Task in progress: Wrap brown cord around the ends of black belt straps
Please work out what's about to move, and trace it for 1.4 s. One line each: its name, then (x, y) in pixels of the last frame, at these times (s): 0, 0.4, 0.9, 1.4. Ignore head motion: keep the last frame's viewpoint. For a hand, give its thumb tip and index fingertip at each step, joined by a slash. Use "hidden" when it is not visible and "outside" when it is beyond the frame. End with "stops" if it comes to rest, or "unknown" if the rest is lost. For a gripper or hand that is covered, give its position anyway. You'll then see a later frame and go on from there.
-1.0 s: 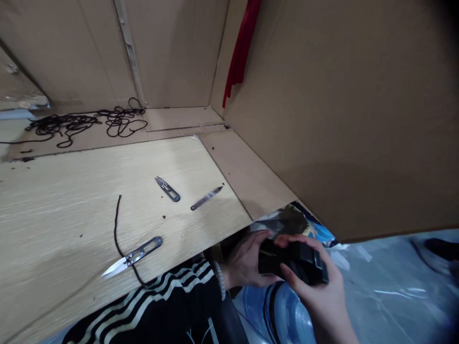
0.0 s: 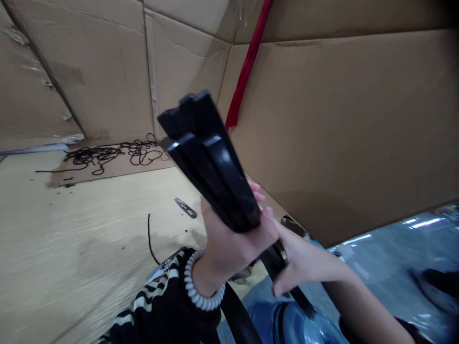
bundle of black belt straps: (240, 210) (230, 208) (250, 188) (229, 174)
left hand: (277, 210)/(260, 190) (244, 184)/(224, 174) (187, 178)/(175, 172) (148, 176)/(140, 171)
right hand: (271, 289)/(252, 189) (236, 252)/(222, 203) (233, 182)/(233, 173) (222, 164)/(227, 162)

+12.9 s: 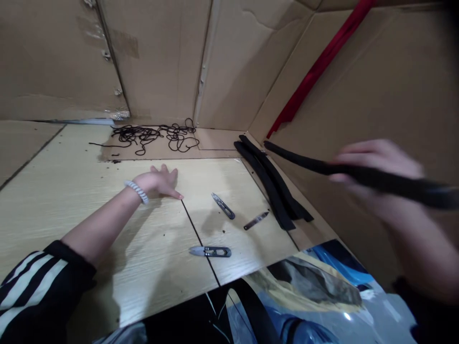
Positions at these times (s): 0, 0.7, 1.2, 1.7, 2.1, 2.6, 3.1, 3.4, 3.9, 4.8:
small bundle of black belt straps: (351, 174) (288, 178) (298, 182) (296, 182) (295, 183) (293, 184) (294, 188) stops
single black belt strap: hidden hidden hidden hidden hidden hidden (303, 165) (226, 161) (241, 297) (226, 291)
metal thread snips: (211, 251) (211, 251) (211, 251) (211, 251) (211, 251) (211, 251) (211, 251) (211, 251) (208, 249) (220, 230)
left hand: (185, 198)/(176, 169) (181, 198)/(177, 169) (182, 199)/(178, 168) (179, 192)/(178, 172) (180, 189)/(176, 174) (187, 191)/(176, 173) (189, 176)/(178, 159) (222, 196)/(204, 168) (199, 318)/(218, 290) (191, 291)/(214, 275)
right hand: (329, 174)/(318, 175) (292, 191)/(290, 177) (302, 194)/(310, 193) (302, 197)/(308, 201) unknown

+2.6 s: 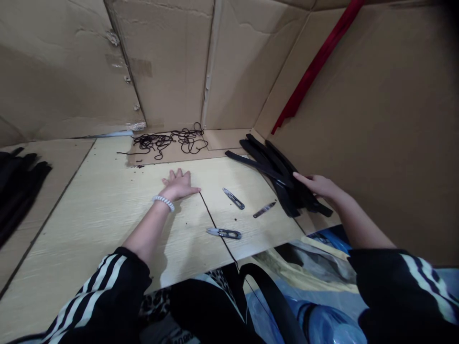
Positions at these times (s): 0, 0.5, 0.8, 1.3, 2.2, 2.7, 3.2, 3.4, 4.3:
single black belt strap: hidden (305, 159) (233, 161) (253, 268) (241, 267) (241, 267) (240, 267) (240, 267) (203, 238)
length of brown cord: (216, 226) (216, 226) (216, 226) (216, 226) (216, 226) (216, 226) (216, 226) (225, 230) (242, 254)
metal thread snips: (224, 233) (224, 233) (224, 233) (224, 235) (232, 220) (237, 201) (248, 194) (250, 198) (250, 198)
metal thread snips: (234, 199) (234, 199) (234, 199) (234, 199) (234, 199) (235, 194) (250, 181) stops
left hand: (201, 189)/(190, 174) (204, 175)/(192, 162) (232, 188)/(217, 168) (221, 282)/(234, 265) (212, 266)/(230, 256) (212, 267)/(230, 253) (211, 268)/(229, 252) (211, 268)/(229, 252) (213, 248)/(211, 232)
right hand: (294, 179)/(300, 184) (308, 173)/(316, 172) (250, 221)/(253, 203) (228, 232)/(224, 226) (233, 221)/(233, 219) (240, 202)/(241, 203) (242, 198)/(244, 200) (229, 207)/(232, 211) (241, 223)/(239, 228)

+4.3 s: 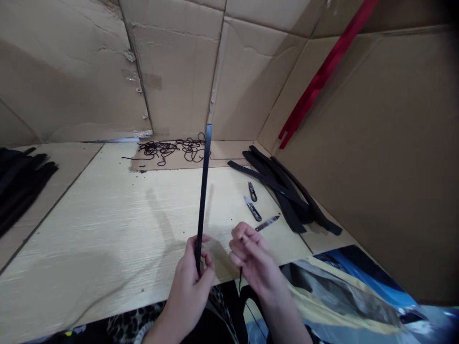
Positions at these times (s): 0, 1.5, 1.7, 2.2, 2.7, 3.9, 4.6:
single black belt strap: (199, 248) (222, 254) (222, 254) (223, 258) (214, 256) (202, 263) (212, 281)
length of brown cord: hidden (258, 262) (268, 264) (270, 255) (253, 258) (239, 279) (249, 290)
left hand: (210, 260)/(209, 242) (218, 250)/(236, 269) (219, 254)/(237, 262) (223, 264)/(221, 241) (219, 256)/(215, 242) (206, 262)/(204, 258) (216, 281)/(206, 250)
right hand: (240, 233)/(238, 239) (239, 264)/(235, 268) (252, 261)/(249, 265) (248, 254)/(248, 261) (234, 258)/(235, 269) (266, 281)/(259, 261) (224, 287)/(224, 291)

